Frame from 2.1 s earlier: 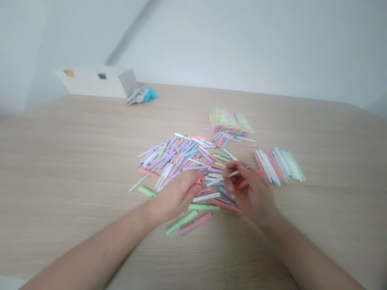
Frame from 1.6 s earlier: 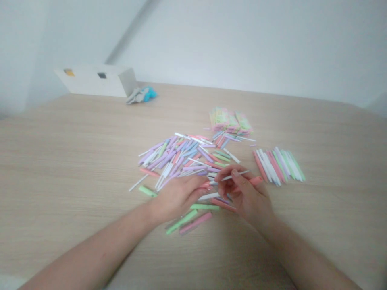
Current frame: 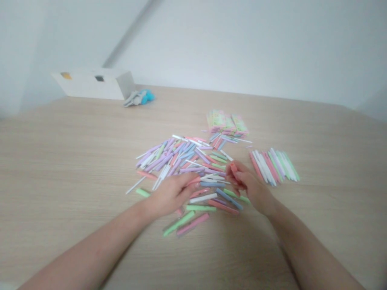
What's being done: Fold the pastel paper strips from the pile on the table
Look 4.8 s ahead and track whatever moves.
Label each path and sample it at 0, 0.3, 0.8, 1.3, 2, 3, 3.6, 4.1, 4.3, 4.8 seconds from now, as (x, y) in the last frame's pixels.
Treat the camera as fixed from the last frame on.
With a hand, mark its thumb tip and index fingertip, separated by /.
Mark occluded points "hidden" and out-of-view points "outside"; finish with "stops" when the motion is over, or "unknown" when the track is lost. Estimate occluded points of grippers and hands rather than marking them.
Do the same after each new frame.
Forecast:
pink paper tube: (193, 181) (193, 180) (193, 181) (194, 184) (198, 188) (201, 188) stops
pink paper tube: (233, 168) (235, 171) (234, 174) (229, 177) (220, 184) (217, 187) (217, 183) (217, 183) (213, 185) (212, 185)
left hand: (198, 184)/(195, 193) (197, 184)/(196, 191) (198, 185)/(195, 192) (199, 187)/(199, 193) (202, 192)/(205, 192) (201, 192)/(204, 189) (200, 190)/(205, 186) stops
right hand: (232, 171)/(230, 178) (232, 174)/(222, 168) (230, 179)/(226, 174) (223, 181)/(219, 178) (214, 187)/(210, 186) (209, 187)/(208, 194) (216, 183)/(217, 188) (217, 186)/(216, 183) (216, 180)/(223, 196) (216, 181)/(220, 195)

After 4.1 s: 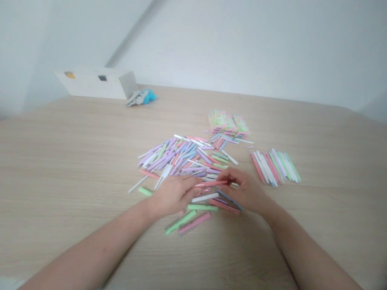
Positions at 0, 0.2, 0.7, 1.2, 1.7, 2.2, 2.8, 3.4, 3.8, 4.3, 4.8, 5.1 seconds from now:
pink paper tube: (203, 185) (203, 186) (203, 185) (203, 185) (206, 181) (205, 179) (206, 178) (205, 176) (215, 172) (249, 159) (251, 162) (254, 166)
pink paper tube: (219, 183) (214, 184) (214, 185) (218, 184) (217, 180) (217, 179) (218, 178) (219, 178) (230, 177) (253, 167) (254, 169) (260, 179)
left hand: (200, 189)/(207, 184) (201, 190)/(207, 185) (200, 189)/(206, 184) (199, 190)/(204, 185) (198, 182)/(201, 184) (197, 180)/(198, 185) (196, 179)/(201, 175) (192, 173)/(196, 173) (193, 173)/(190, 156) (186, 169)/(188, 161) (200, 190)/(200, 193) (200, 194)/(197, 195)
right hand: (219, 186)/(218, 183) (218, 180)/(224, 196) (218, 181)/(221, 195) (217, 185)/(214, 187) (219, 179)/(217, 183) (221, 177)/(223, 187) (221, 174)/(225, 186) (221, 176)/(222, 188) (220, 177)/(219, 179) (251, 165)/(254, 170) (254, 167)/(254, 163) (226, 183)/(228, 188)

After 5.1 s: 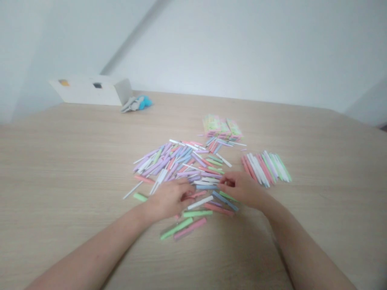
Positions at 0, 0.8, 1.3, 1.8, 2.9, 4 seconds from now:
light pink paper tube: (198, 194) (192, 193) (184, 175) (184, 170) (176, 179) (178, 181)
left hand: (195, 197)/(192, 199) (191, 195)/(189, 196) (182, 180)/(183, 181) (183, 178)/(185, 171) (185, 173)/(184, 161) (185, 170)/(184, 163)
right hand: (220, 185)/(222, 190) (214, 205)/(212, 209) (213, 204)/(212, 207) (210, 203)/(210, 207) (184, 190)/(182, 189) (196, 186)/(197, 184)

